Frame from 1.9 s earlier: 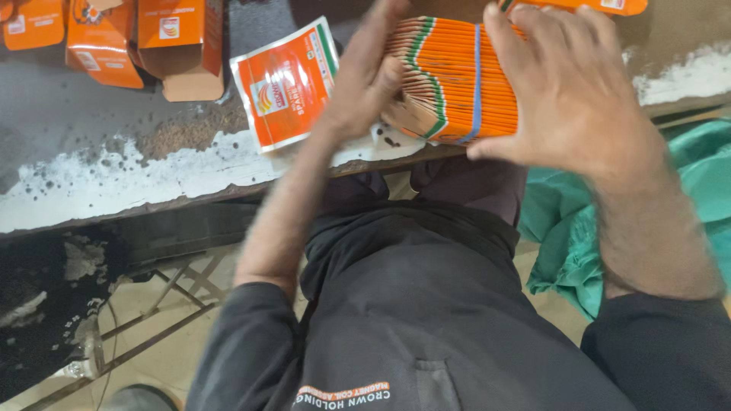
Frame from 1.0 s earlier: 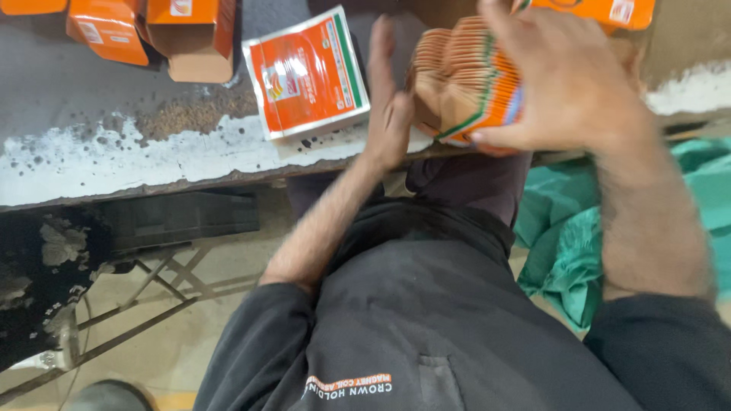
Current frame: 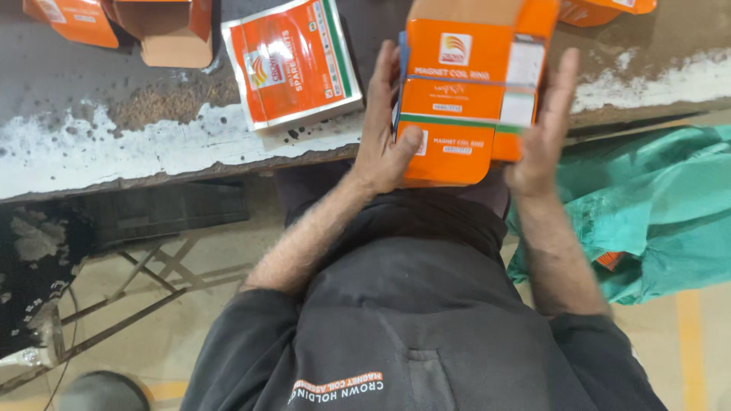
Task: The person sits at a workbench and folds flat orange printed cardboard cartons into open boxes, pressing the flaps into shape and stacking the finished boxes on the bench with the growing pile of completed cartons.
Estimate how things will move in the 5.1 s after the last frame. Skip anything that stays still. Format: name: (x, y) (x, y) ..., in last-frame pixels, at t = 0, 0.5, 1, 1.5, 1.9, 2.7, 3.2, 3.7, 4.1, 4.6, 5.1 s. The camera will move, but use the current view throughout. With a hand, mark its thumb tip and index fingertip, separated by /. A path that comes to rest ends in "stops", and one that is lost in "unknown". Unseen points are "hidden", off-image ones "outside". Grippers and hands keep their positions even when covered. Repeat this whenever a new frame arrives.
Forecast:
thick stack of flat orange cartons: (471, 89) (476, 91) (475, 88) (502, 103) (478, 98) (449, 97) (453, 90) (456, 90) (458, 92) (464, 81) (463, 84)
blue tie strap: (445, 79) (442, 82) (435, 75) (519, 84) (429, 82) (395, 80) (398, 72) (405, 73) (403, 69) (400, 62) (396, 62)
left hand: (418, 135)/(384, 54) (416, 111)/(377, 57) (398, 108)/(375, 67) (489, 136)/(451, 69) (413, 82)/(408, 53) (387, 78)/(392, 74) (396, 68)/(397, 69) (403, 64)/(404, 60) (398, 51)/(402, 42) (388, 57)/(391, 53) (387, 56)/(390, 53)
right hand: (537, 138)/(565, 60) (556, 112)/(542, 54) (543, 112)/(534, 53) (589, 99)/(544, 70) (553, 118)/(551, 55) (431, 66)/(397, 42) (423, 59)/(425, 58) (423, 69)/(430, 67) (422, 71)/(430, 69) (424, 53)/(429, 48) (401, 55)/(425, 56)

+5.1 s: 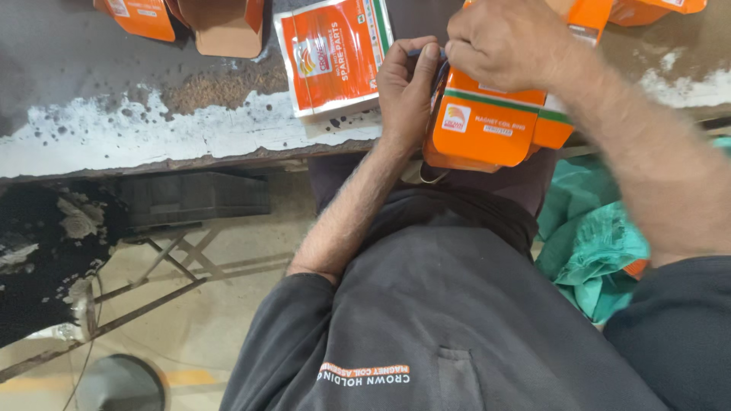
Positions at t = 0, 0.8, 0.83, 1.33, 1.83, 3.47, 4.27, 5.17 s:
thick stack of flat orange cartons: (508, 78) (509, 81) (510, 81) (516, 94) (539, 79) (515, 45) (522, 35) (522, 37)
blue tie strap: (443, 54) (460, 48) (461, 47) (485, 45) (512, 42) hidden (623, 223) hidden
left hand: (432, 49)/(435, 46) (483, 90)/(437, 25) (485, 94)/(443, 24) (498, 103)/(485, 31) (519, 95)/(481, 18) (500, 50)/(491, 18) (507, 48)/(496, 18) (509, 58)/(485, 20)
right hand: (449, 46)/(471, 49) (503, 12)/(491, 33) (501, 9)/(491, 32) outside/(498, 15) outside/(564, 2) (632, 155)/(617, 154) (593, 225)/(592, 220) (646, 131)/(701, 126)

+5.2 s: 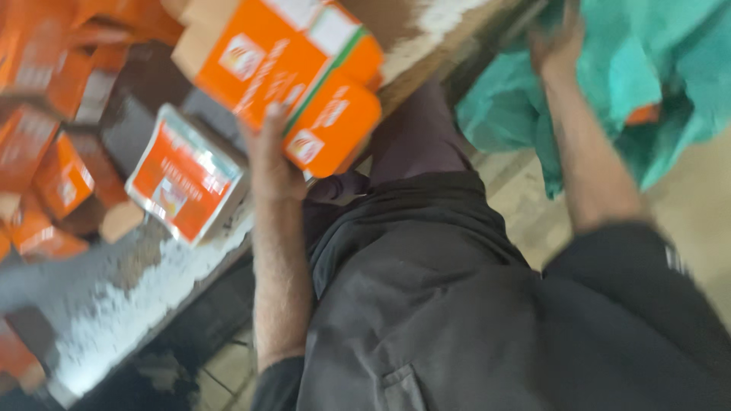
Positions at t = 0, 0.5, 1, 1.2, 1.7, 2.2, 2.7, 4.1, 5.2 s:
thick stack of flat orange cartons: (286, 74) (354, 185) (336, 98) (324, 109) (337, 137) (328, 115) (306, 21) (311, 47) (311, 47)
stack of orange and white spare parts pouches: (185, 174) (185, 174) (185, 174) (185, 174) (185, 174) (185, 174) (185, 174) (169, 191) (128, 247)
thin stack of flat orange cartons: hidden hidden hidden hidden hidden hidden hidden (138, 264) (259, 153)
left hand: (278, 110)/(255, 78) (324, 242)/(287, 167) (268, 141)/(192, 101) (264, 135)/(221, 118) (304, 226)/(274, 182) (310, 164)/(265, 138) (291, 63)/(232, 43) (123, 319)/(119, 280) (258, 168)/(197, 153)
right hand: (504, 20)/outside (475, 167)/(416, 125) (377, 45)/(340, 8) (396, 47)/(355, 30) (387, 113)/(375, 93) (378, 106)/(351, 83) outside (245, 180)/(218, 135) (248, 143)/(216, 118)

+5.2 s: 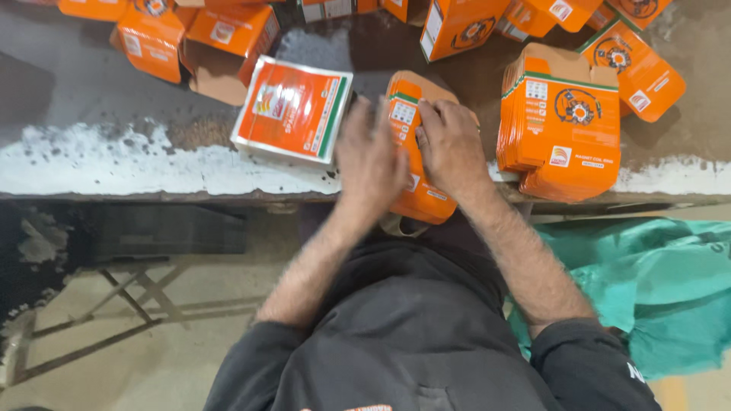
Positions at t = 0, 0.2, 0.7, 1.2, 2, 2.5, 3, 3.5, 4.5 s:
thin stack of flat orange cartons: (420, 148) (424, 150) (443, 169) stops
orange printed carton: hidden hidden (465, 116) (429, 189) (451, 225) (457, 247) (467, 255) (458, 256) (450, 249)
left hand: (406, 156)/(387, 109) (422, 159)/(409, 117) (431, 169)/(399, 112) (407, 200)/(356, 129) (439, 225)/(409, 163) (461, 277)/(421, 167) (448, 269)/(424, 194) (438, 261)/(416, 192) (422, 257)/(390, 199)
right hand: (420, 135)/(423, 102) (423, 120)/(430, 82) (371, 119)/(392, 38) (482, 179)/(533, 99) (498, 244)/(520, 221) (460, 262)/(461, 226) (491, 247)/(487, 220) (477, 248)/(468, 226) (497, 253)/(482, 233)

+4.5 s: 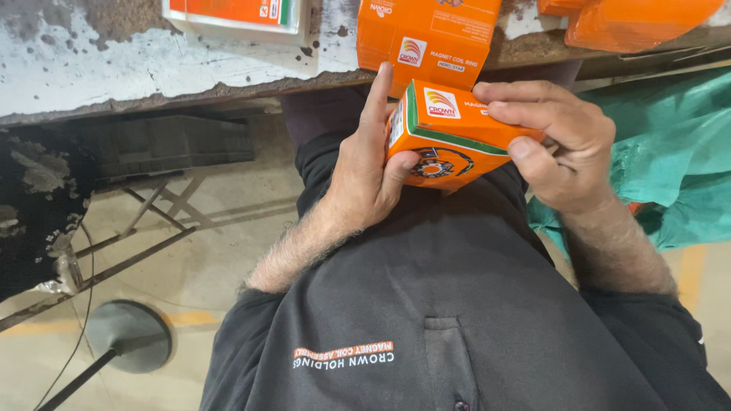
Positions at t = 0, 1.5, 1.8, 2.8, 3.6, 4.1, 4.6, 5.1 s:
orange printed carton: hidden hidden hidden outside (439, 111) (438, 121) (458, 149) (478, 148)
left hand: (420, 150)/(373, 76) (344, 117)/(301, 44) (407, 99)/(367, 22) (421, 82)/(389, 13) (438, 136)/(405, 89) (424, 130)/outside (462, 183)/(425, 55) (463, 161)/(437, 59)
right hand: (518, 136)/(498, 110) outside outside (335, 50)/outside (479, 108)/(479, 90) (486, 174)/(531, 146) (458, 160)/(459, 118) (487, 161)/(485, 123)

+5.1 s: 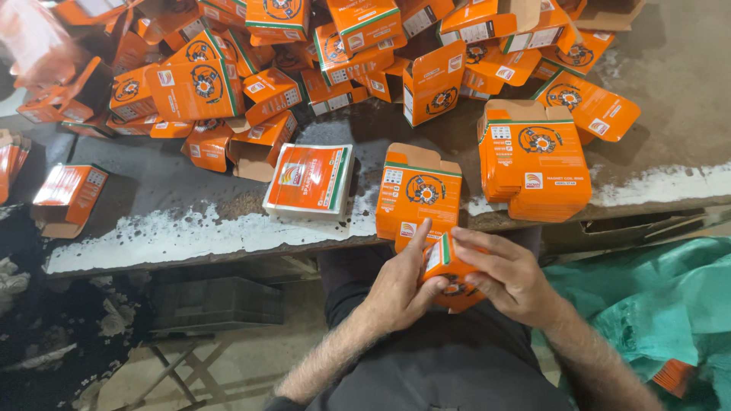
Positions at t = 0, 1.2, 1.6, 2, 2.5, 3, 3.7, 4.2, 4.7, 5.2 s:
orange printed carton: (453, 272) (440, 275) (426, 264) (443, 261) hidden hidden hidden hidden hidden hidden
orange printed carton: hidden hidden hidden hidden hidden hidden (413, 184) (382, 191) (430, 231) (427, 243)
left hand: (446, 283)/(420, 220) (431, 277)/(403, 223) (405, 256)/(372, 214) (312, 246)/(298, 208) (342, 252)/(319, 219) (410, 256)/(380, 210) (426, 213)/(375, 172) (383, 219)/(368, 197) (429, 263)/(389, 200) (415, 254)/(397, 218)
right hand: (461, 280)/(452, 253) (451, 285)/(437, 249) (460, 270)/(450, 242) (437, 222)/(418, 205) (447, 81)/(431, 70) (468, 185)/(462, 158) (385, 162)/(390, 125) (367, 205)/(373, 151) (454, 233)/(453, 197) (447, 243)/(480, 219)

